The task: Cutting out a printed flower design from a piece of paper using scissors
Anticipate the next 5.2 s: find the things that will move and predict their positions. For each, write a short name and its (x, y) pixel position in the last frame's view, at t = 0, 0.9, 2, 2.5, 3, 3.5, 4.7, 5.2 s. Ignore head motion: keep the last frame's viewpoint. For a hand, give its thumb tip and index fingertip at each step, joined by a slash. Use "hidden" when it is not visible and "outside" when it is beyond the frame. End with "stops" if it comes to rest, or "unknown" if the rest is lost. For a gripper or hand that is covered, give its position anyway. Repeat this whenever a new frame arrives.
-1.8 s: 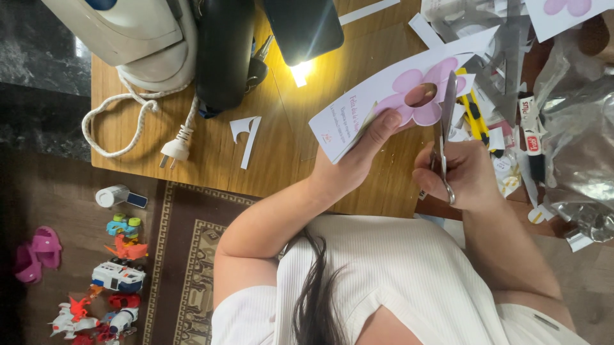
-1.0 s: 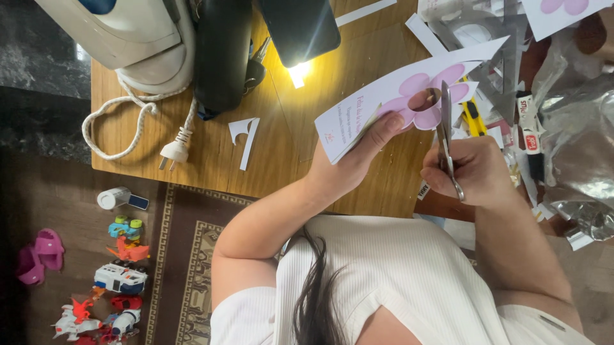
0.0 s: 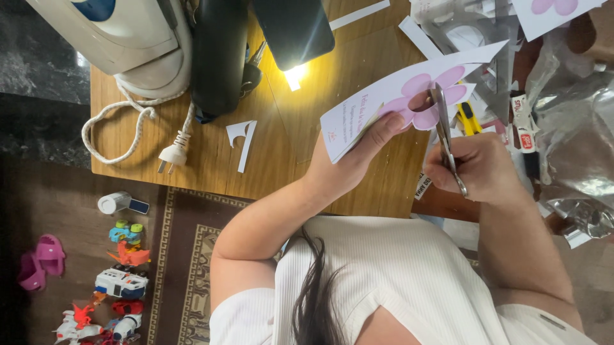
white card with printed pink flower: (403, 99) (407, 96) (404, 114) (427, 68) (351, 64) (358, 66) (367, 64) (369, 61)
large metal scissors: (445, 138) (456, 149) (541, 93) (558, 98) (436, 150) (401, 142) (398, 132) (400, 132)
left hand: (398, 121)/(405, 107) (399, 120)/(408, 93) (326, 100)/(345, 68) (318, 121)/(304, 70) (336, 88)/(347, 63) (346, 87)/(357, 63) (353, 83)/(367, 67) (354, 80)/(370, 73)
right hand: (427, 167)/(435, 174) (435, 171)/(439, 172) (455, 134)/(468, 121) (463, 110)/(468, 119) (412, 205)/(407, 183) (391, 189)/(402, 190) (385, 173)/(396, 178) (388, 174)/(401, 179)

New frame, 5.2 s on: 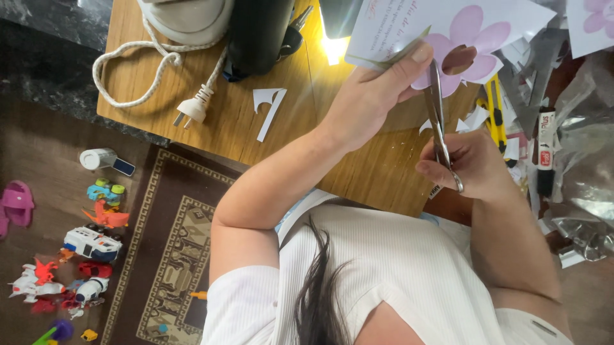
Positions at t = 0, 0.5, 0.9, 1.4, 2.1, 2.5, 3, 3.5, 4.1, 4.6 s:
white card with printed pink flower: (441, 37) (443, 38) (443, 38) (445, 37) (442, 35) (442, 34) (437, 31) (427, 36) (418, 57) (428, 101)
large metal scissors: (437, 124) (439, 125) (440, 125) (439, 125) (437, 121) (437, 120) (437, 119) (574, 125) (565, 97) (580, 91)
left hand: (422, 54)/(435, 52) (425, 55)/(439, 58) (426, 55)/(440, 53) (425, 56)/(441, 55) (423, 55)/(437, 52) (423, 55)/(435, 54) (419, 54)/(438, 40) (411, 59)/(429, 31) (400, 79)/(423, 58) (410, 154)/(426, 107)
right hand: (416, 164)/(427, 171) (420, 165)/(432, 174) (421, 166)/(435, 176) (419, 165)/(432, 176) (415, 162)/(428, 177) (413, 160)/(425, 176) (416, 165)/(424, 174) (535, 149)/(530, 132) (493, 126)/(471, 109) (495, 101)/(498, 108)

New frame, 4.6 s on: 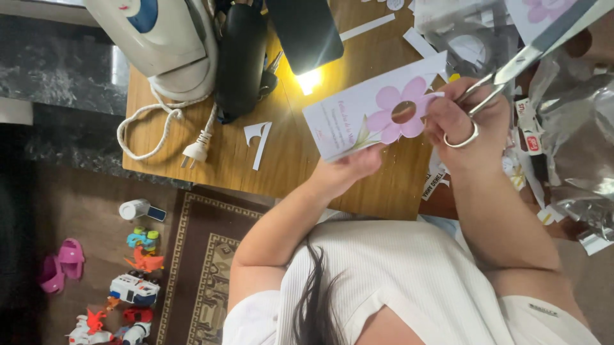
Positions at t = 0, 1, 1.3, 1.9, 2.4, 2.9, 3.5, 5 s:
white card with printed pink flower: (379, 107) (390, 142) (390, 138) (390, 138) (390, 139) (388, 137) (380, 133) (364, 129)
large metal scissors: (507, 75) (422, 137) (418, 135) (418, 129) stops
left hand: (370, 156)/(380, 113) (408, 126)/(398, 122) (402, 120)/(395, 118) (400, 121)/(395, 115) (401, 122)/(396, 117) (400, 119)/(395, 115) (399, 120)/(395, 116) (385, 115)/(372, 124)
right hand: (437, 97)/(444, 103) (392, 173)/(393, 156) (387, 177)/(387, 158) (385, 177)/(387, 161) (381, 172)/(381, 146) (389, 173)/(390, 161) (399, 166)/(413, 176) (411, 163)/(419, 170)

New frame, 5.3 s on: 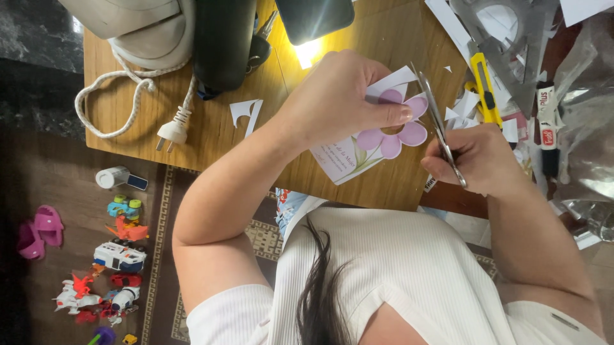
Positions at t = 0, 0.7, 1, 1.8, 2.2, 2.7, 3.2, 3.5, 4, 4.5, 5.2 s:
white card with printed pink flower: (376, 127) (363, 130) (381, 91) (372, 98) (373, 99) (378, 102) (380, 101) (383, 101) (387, 101) (389, 100) (388, 106)
large metal scissors: (438, 126) (437, 132) (456, 123) (438, 134) (438, 134) (442, 133) (445, 132) (448, 132) (451, 133) (453, 133) (452, 140)
left hand: (406, 114)/(390, 121) (398, 119)/(372, 126) (423, 104)/(399, 45) (393, 105)/(404, 80) (395, 107)/(405, 86) (395, 113)/(410, 93) (397, 115)/(410, 95) (400, 117)/(412, 96) (401, 119)/(413, 97) (398, 118)/(407, 91) (401, 127)/(413, 109)
right hand: (426, 159)/(432, 168) (433, 165)/(444, 172) (432, 158)/(440, 168) (400, 181)/(407, 178) (402, 177)/(407, 175) (403, 172)/(410, 174) (409, 171)/(415, 175) (412, 172)/(418, 175) (423, 173)/(426, 176) (433, 169)/(444, 178) (440, 173)/(449, 179)

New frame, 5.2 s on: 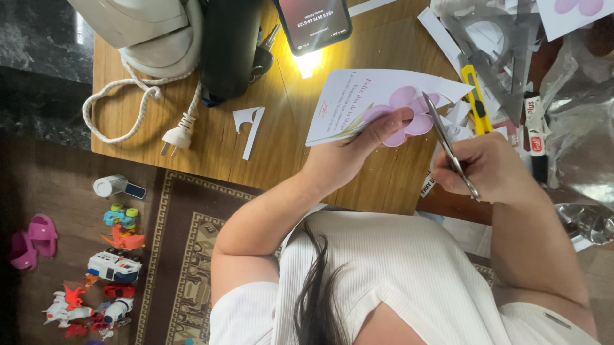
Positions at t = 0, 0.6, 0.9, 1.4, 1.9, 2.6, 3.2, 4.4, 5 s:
white card with printed pink flower: (384, 105) (426, 109) (450, 105) (466, 104) (448, 79) (429, 130) (432, 120) (395, 85) (376, 76)
large metal scissors: (445, 142) (479, 148) (504, 152) (513, 153) (548, 164) (526, 117) (520, 111) (514, 103) (465, 140)
left hand: (396, 124)/(407, 108) (429, 126)/(433, 130) (452, 126)/(451, 137) (468, 128)/(470, 137) (459, 107)/(468, 86) (409, 164)/(406, 170) (414, 147)/(432, 143) (395, 112)/(409, 111) (381, 99)/(393, 94)
right hand: (434, 173)/(443, 178) (467, 181)/(471, 186) (486, 182)/(489, 187) (493, 182)/(499, 188) (518, 195)/(512, 193) (467, 140)/(474, 137) (458, 130)/(467, 134) (453, 120)/(458, 134) (433, 184)/(431, 180)

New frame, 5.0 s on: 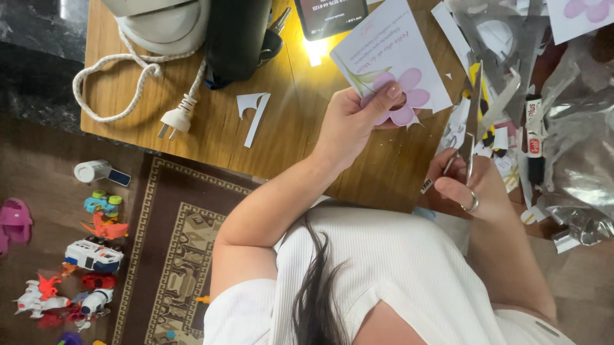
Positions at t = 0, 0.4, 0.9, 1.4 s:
white card with printed pink flower: (391, 67) (409, 82) (414, 129) (433, 137)
large metal scissors: (470, 139) (529, 105) (510, 84) (477, 112)
left hand: (396, 91)/(406, 87) (414, 105)/(426, 95) (421, 144)/(397, 31) (458, 132)/(447, 119)
right hand: (437, 181)/(433, 178) (473, 124)/(476, 119) (470, 127)/(477, 115) (436, 151)/(438, 141)

